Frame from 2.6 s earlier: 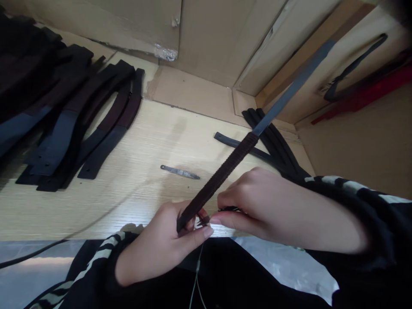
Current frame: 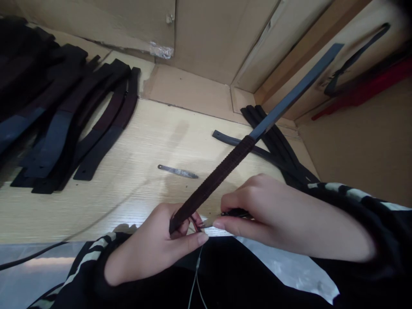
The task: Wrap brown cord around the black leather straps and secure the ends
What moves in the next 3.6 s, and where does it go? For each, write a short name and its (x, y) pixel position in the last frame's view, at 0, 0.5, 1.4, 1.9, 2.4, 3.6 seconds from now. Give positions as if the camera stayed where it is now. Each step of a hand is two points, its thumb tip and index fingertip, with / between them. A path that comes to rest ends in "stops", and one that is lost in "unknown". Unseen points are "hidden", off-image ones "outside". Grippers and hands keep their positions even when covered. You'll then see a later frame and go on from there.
black strap wrapped with brown cord: (214, 180) (220, 181) (185, 139) (188, 145) (183, 144) (183, 137)
small black thread snips: (225, 216) (221, 216) (209, 223) (217, 182) (217, 174) hidden
loose brown cord: hidden hidden (208, 195) (223, 207) (223, 207) hidden
left hand: (206, 233)/(199, 231) (209, 232)/(197, 236) (205, 173)/(198, 179) (200, 167)/(203, 178) (194, 165)/(198, 178) (162, 158)/(195, 188)
right hand: (214, 222)/(245, 229) (207, 221)/(229, 228) (215, 213)/(204, 206) (212, 183)/(217, 178) (215, 180)/(217, 169) (187, 179)/(185, 180)

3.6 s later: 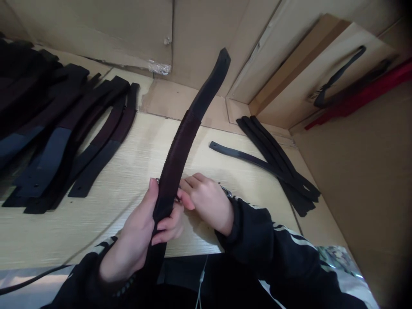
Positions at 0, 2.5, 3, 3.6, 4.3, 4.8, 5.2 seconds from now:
black strap wrapped with brown cord: (178, 154) (199, 160) (200, 169) (204, 168) (220, 187) (223, 199) (216, 204)
flat pointed metal tool: hidden (205, 268) (179, 256) (205, 227) (236, 194) (248, 201) (236, 206)
left hand: (157, 176)/(191, 206) (170, 194)/(196, 208) (184, 201)/(193, 203) (177, 196)/(188, 243) (191, 205)/(209, 271) (186, 217)/(184, 245) (197, 216)/(191, 241)
right hand: (184, 192)/(183, 193) (203, 212)/(206, 241) (183, 218)/(190, 225) (216, 216)/(202, 223) (203, 209)/(194, 195) (201, 206)/(202, 212) (198, 208)/(198, 213)

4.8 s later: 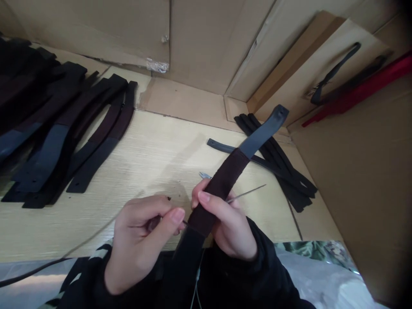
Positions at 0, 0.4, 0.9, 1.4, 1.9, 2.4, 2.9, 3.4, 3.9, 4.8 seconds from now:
black strap wrapped with brown cord: (218, 191) (212, 197) (225, 202) (229, 207) (219, 198) (219, 197) (213, 192) (224, 201) (221, 200) (214, 194)
flat pointed metal tool: (243, 194) (231, 200) (250, 209) (252, 217) (236, 205) (241, 204) (231, 197) (241, 211) (241, 206) (224, 203)
left hand: (182, 209)/(180, 236) (193, 208)/(187, 232) (189, 214)/(183, 242) (205, 213)/(204, 242) (202, 218)/(189, 247) (194, 219)/(179, 251) (194, 217)/(181, 240) (198, 216)/(184, 240) (190, 221)/(180, 245) (195, 223)/(188, 245)
right hand: (196, 197)/(197, 204) (193, 200)/(194, 206) (213, 204)/(204, 215) (224, 223)/(205, 216) (217, 205)/(200, 198) (209, 202)/(200, 207) (214, 192)/(197, 195) (225, 208)/(201, 199) (226, 204)/(206, 199) (202, 200)/(197, 199)

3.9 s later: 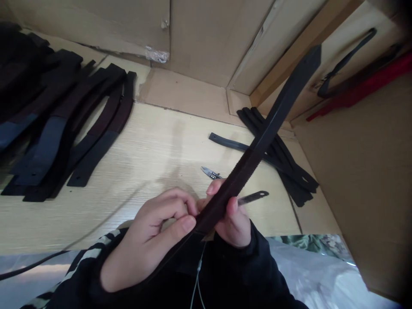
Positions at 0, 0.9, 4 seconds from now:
black strap wrapped with brown cord: (225, 194) (217, 188) (198, 161)
flat pointed metal tool: (246, 200) (227, 197) (202, 235)
left hand: (193, 215)/(184, 239) (198, 217)/(191, 238) (191, 194)/(184, 174)
right hand: (230, 198)/(210, 193) (205, 194)/(200, 193) (208, 247)/(191, 248)

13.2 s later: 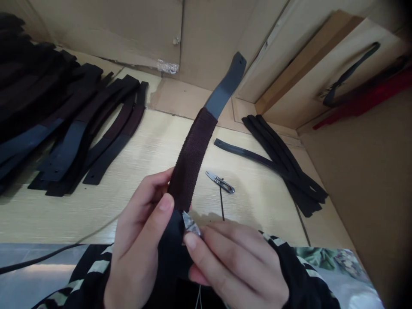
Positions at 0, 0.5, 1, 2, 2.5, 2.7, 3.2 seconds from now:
black strap wrapped with brown cord: (192, 157) (181, 152) (171, 145) (191, 152) (199, 151) (200, 151) (195, 135)
flat pointed metal tool: (196, 232) (184, 232) (181, 225) (208, 262) (218, 266) (214, 260) (208, 249)
left hand: (173, 190)/(176, 177) (164, 197)/(171, 178) (150, 195)/(155, 174) (183, 195)/(178, 162) (190, 193)/(184, 163) (191, 194)/(185, 162) (169, 171)/(176, 156)
right hand: (184, 255)/(172, 240) (175, 251)/(177, 246) (168, 241)/(169, 240) (203, 258)/(192, 239) (210, 260)/(197, 236) unknown

